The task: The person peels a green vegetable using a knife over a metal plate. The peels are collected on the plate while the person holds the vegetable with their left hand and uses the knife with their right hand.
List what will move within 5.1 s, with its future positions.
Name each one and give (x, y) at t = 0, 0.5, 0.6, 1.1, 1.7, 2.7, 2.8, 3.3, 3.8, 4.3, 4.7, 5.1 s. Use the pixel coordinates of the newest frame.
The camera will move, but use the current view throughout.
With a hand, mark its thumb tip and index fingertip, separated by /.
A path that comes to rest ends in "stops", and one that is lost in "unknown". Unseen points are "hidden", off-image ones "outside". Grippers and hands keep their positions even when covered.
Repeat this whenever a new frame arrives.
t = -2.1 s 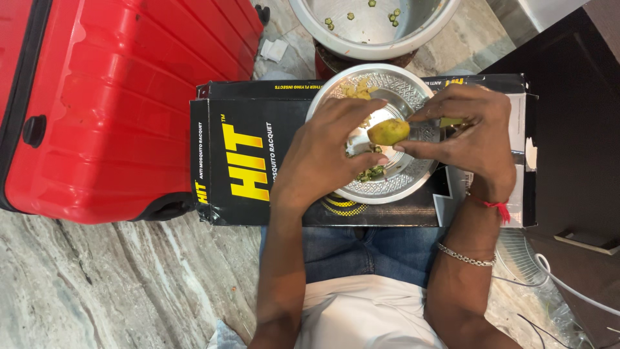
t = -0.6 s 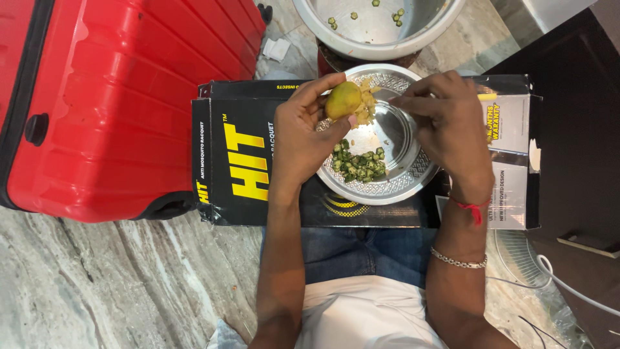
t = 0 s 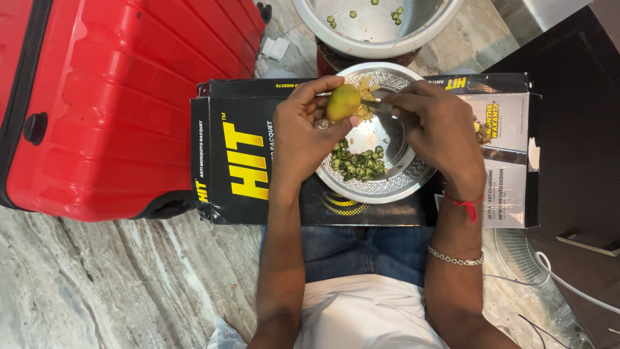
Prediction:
yellow-green potato: (343, 102) (350, 97) (347, 98) (344, 97) (364, 104) (385, 122) (388, 122) (393, 122) (392, 124) (382, 119) stops
small knife with yellow-green handle: (389, 108) (404, 110) (412, 108) (416, 112) (413, 115) (427, 120) (428, 118) (431, 117) (430, 126) (428, 128) (406, 138) (407, 139)
left hand: (358, 119)/(343, 79) (361, 111)/(348, 72) (356, 114)/(348, 73) (354, 115)/(346, 73) (370, 122)/(370, 81) (369, 128)/(396, 84) (379, 138)/(405, 87) (380, 134)/(398, 107) (386, 137)/(403, 113) (392, 139)/(382, 103) (384, 138)/(389, 108) (385, 135)/(388, 109)
right hand: (398, 114)/(386, 98) (413, 112)/(405, 107) (425, 116)/(417, 104) (433, 110)/(418, 110) (431, 115)/(417, 116) (438, 126)/(429, 109) (434, 125)/(428, 110) (434, 127)/(428, 105) (433, 135)/(436, 117) (426, 137)/(431, 121) (405, 154)/(412, 132) (406, 155)/(410, 131)

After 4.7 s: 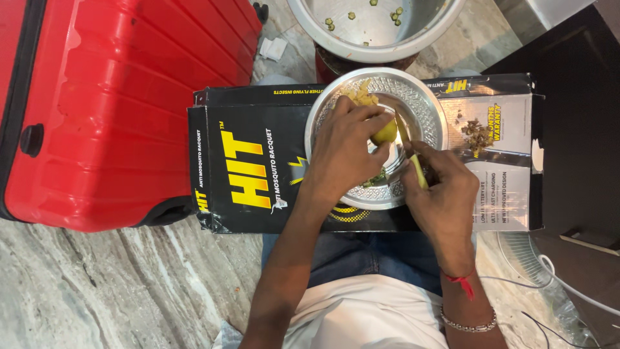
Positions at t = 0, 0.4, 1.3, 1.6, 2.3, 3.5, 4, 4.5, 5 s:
small knife with yellow-green handle: (409, 147) (410, 149) (400, 136) (397, 136) (394, 132) (403, 151) (402, 145) (397, 137) (393, 135)
right hand: (408, 165)/(415, 141) (408, 165)/(413, 140) (400, 157)/(400, 154) (401, 163)/(398, 148) (398, 160)/(394, 143) (405, 169)/(405, 150) (403, 166)/(404, 145) (399, 159)/(399, 149) (393, 162)/(394, 148)

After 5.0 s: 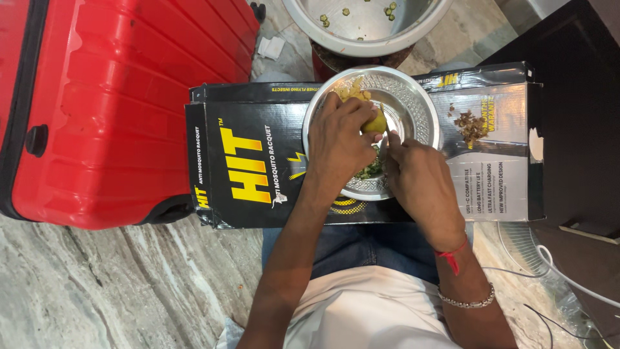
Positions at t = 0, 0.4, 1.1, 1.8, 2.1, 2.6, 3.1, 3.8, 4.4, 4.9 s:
small knife with yellow-green handle: (387, 129) (389, 147) (394, 140) (397, 137) (395, 134) (386, 124) (385, 128) (390, 152) (396, 142) (399, 140)
right hand: (389, 155)/(389, 142) (392, 177)/(390, 161) (397, 158)/(396, 143) (400, 159)/(401, 136) (398, 159)/(398, 135) (387, 152)/(388, 133) (384, 146)/(391, 155) (395, 180)/(397, 175) (399, 168)/(398, 150) (400, 162)/(402, 143)

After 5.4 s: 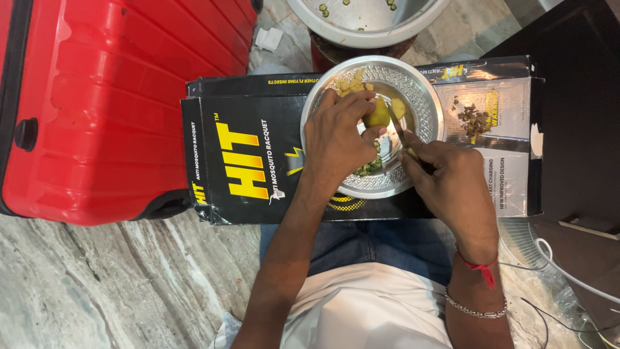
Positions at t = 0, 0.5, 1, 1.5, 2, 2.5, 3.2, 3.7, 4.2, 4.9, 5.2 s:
small knife with yellow-green handle: (400, 133) (399, 132) (392, 119) (386, 119) (387, 120) (388, 130) (408, 137) (400, 134) (395, 126) (389, 120) (387, 124)
right hand: (403, 157)/(406, 145) (400, 158)/(403, 135) (394, 144)/(398, 135) (384, 143)/(389, 140) (384, 147)/(389, 149) (391, 159)/(391, 155) (413, 166)/(413, 146) (403, 160)/(404, 139) (402, 155)/(399, 137) (386, 146)/(390, 141) (385, 150)/(386, 140)

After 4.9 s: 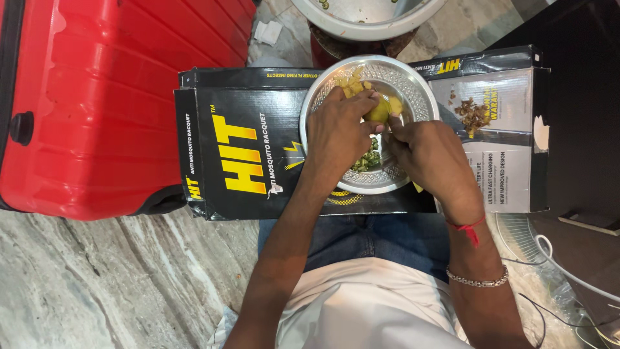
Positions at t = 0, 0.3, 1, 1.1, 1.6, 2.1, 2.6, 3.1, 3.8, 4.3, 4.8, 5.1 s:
small knife with yellow-green handle: (390, 115) (389, 120) (403, 145) (415, 143) (400, 126) (400, 126) (398, 125) (396, 117) (400, 125) (394, 122) (393, 127) (393, 130)
right hand: (388, 142)/(391, 137) (387, 146)/(388, 136) (411, 179)/(406, 154) (418, 166)/(417, 145) (403, 150)/(403, 132) (403, 150)/(406, 135) (401, 155)/(402, 132) (402, 145)/(405, 139) (409, 149)/(417, 121) (399, 145)/(404, 142) (396, 149)/(401, 148) (393, 150)/(400, 152)

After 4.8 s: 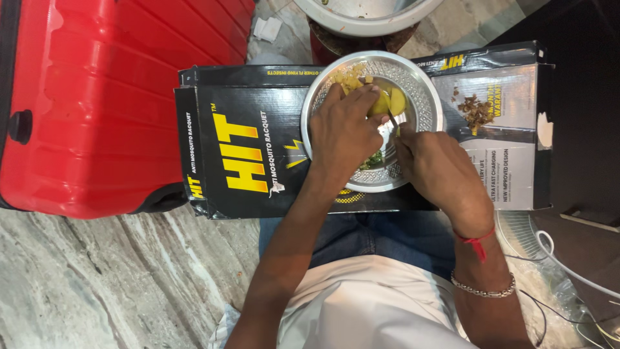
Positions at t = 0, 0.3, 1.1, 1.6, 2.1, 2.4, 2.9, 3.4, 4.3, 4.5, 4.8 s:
small knife with yellow-green handle: (395, 124) (395, 127) (396, 136) (404, 160) (416, 145) (414, 138) (408, 132) (400, 130) (412, 133) (417, 139) (431, 128)
left hand: (384, 119)/(376, 90) (384, 121)/(377, 93) (386, 119)/(377, 93) (385, 120)/(377, 91) (370, 126)/(379, 86) (371, 127)/(381, 82) (380, 125)/(382, 87) (380, 126)/(377, 89) (389, 121)/(379, 86) (389, 121)/(379, 86) (384, 125)/(378, 88)
right hand: (399, 146)/(404, 145) (395, 148)/(403, 149) (394, 162)/(403, 161) (412, 191)/(417, 188) (420, 174)/(425, 167) (418, 168)/(423, 158) (412, 159)/(417, 150) (401, 149)/(405, 142) (421, 141)/(414, 159) (428, 149)/(424, 168) (437, 141)/(441, 150)

